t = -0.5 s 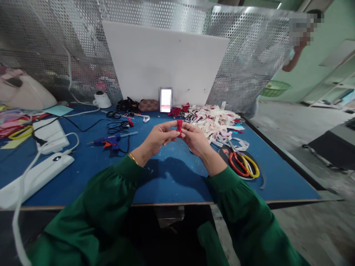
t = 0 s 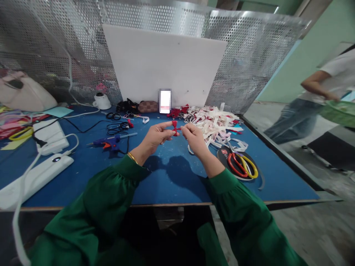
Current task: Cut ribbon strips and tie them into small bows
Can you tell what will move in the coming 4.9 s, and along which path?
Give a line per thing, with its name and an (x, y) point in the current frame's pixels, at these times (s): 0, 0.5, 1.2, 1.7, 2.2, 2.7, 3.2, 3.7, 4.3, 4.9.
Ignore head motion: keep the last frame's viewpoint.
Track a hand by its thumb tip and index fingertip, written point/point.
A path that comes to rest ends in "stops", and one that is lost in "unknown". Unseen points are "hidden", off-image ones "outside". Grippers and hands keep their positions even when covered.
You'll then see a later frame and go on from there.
red ribbon bow: (175, 129) (177, 133) (175, 138) (175, 138) (174, 140) (176, 137) (176, 137) (176, 138) (179, 139) (178, 136)
left hand: (176, 132)/(177, 123) (178, 137)/(180, 129) (169, 118)/(180, 132) (168, 118)/(181, 133) (169, 119)/(180, 135) (177, 133)/(177, 138) (175, 132)/(175, 137) (176, 133)/(174, 139) (180, 134)/(180, 138) (178, 135)/(176, 137)
right hand: (181, 127)/(184, 136) (180, 125)/(182, 136) (175, 140)/(174, 140) (175, 135)/(177, 138) (173, 138)/(175, 141) (178, 129)/(181, 133) (180, 127)/(183, 132) (176, 130)/(180, 133) (180, 127)/(183, 132) (178, 128)/(180, 132)

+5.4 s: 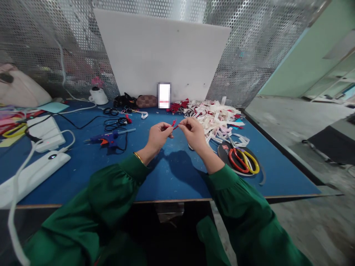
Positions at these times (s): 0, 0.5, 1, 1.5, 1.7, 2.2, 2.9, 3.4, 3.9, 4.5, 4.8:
left hand: (174, 127)/(173, 129) (175, 131)/(176, 132) (174, 130)/(175, 132) (175, 129)/(175, 132) (176, 132)/(174, 131) (176, 134)/(177, 132) (177, 132)/(177, 130) (175, 126)/(172, 123) (177, 128)/(175, 128) (179, 127)/(174, 129) (173, 123)/(170, 126)
right hand: (180, 125)/(181, 128) (178, 128)/(179, 128) (178, 128)/(174, 130) (178, 129)/(173, 130) (177, 129)/(174, 131) (179, 131)/(179, 133) (178, 132)/(179, 134) (178, 128)/(180, 129) (177, 128)/(179, 129) (177, 128)/(179, 130) (177, 125)/(180, 129)

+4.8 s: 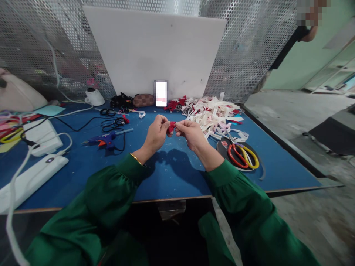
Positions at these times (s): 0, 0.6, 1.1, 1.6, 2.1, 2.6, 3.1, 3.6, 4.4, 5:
red ribbon bow: (172, 126) (171, 128) (170, 126) (166, 128) (165, 125) (166, 128) (167, 130) (167, 132) (171, 134) (171, 127)
left hand: (169, 122)/(167, 125) (170, 122)/(168, 125) (172, 125)/(170, 127) (169, 126)/(164, 130) (163, 119)/(159, 125) (170, 124)/(165, 129) (172, 126)/(167, 131) (172, 128)/(166, 133) (178, 137)/(173, 139) (173, 127)/(170, 130)
right hand: (173, 123)/(177, 127) (172, 124)/(176, 129) (173, 126)/(174, 131) (170, 131)/(172, 138) (176, 126)/(174, 128) (171, 129)/(170, 130) (171, 130)/(173, 133) (169, 132)/(172, 135) (173, 130)/(177, 133) (169, 128)/(172, 131)

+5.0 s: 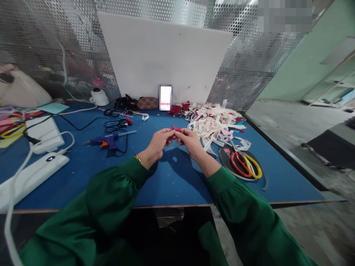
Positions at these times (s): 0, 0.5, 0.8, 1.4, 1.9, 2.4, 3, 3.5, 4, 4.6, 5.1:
right hand: (174, 132)/(176, 135) (175, 131)/(179, 136) (174, 133)/(180, 137) (175, 135)/(176, 136) (177, 134)/(180, 137) (177, 132)/(178, 134) (180, 132)/(180, 134) (179, 133)/(180, 129) (180, 133)/(181, 132) (177, 135)/(180, 135) (180, 127)/(183, 131)

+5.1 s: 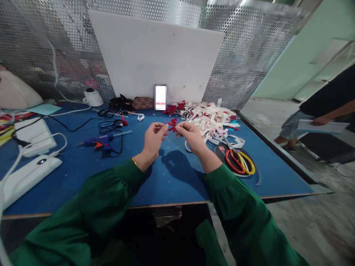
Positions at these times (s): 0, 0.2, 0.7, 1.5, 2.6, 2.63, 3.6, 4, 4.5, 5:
red ribbon bow: (173, 126) (173, 125) (173, 127) (173, 127) (174, 128) (174, 128) (175, 128) (174, 130) (175, 134) (169, 130)
left hand: (171, 125)/(167, 127) (176, 130)/(172, 130) (172, 130)/(172, 131) (171, 130)/(171, 130) (171, 130)/(171, 130) (171, 130)/(171, 130) (173, 129)/(172, 132) (172, 128)/(172, 132) (175, 127)/(175, 132) (173, 128)/(169, 130)

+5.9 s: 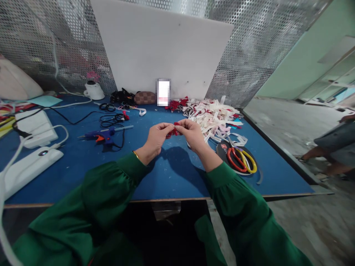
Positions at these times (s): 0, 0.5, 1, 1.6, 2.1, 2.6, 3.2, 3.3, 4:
left hand: (176, 125)/(175, 128) (177, 123)/(177, 128) (178, 127)/(176, 128) (179, 130)/(177, 128) (179, 128)/(177, 129) (182, 130)/(178, 134) (178, 125)/(174, 130) (178, 125)/(174, 130) (175, 121)/(174, 127)
right hand: (175, 126)/(177, 127) (178, 124)/(180, 126) (183, 121)/(183, 119) (178, 126)/(178, 130) (180, 121)/(183, 126) (179, 122)/(181, 126) (176, 126)/(179, 129) stops

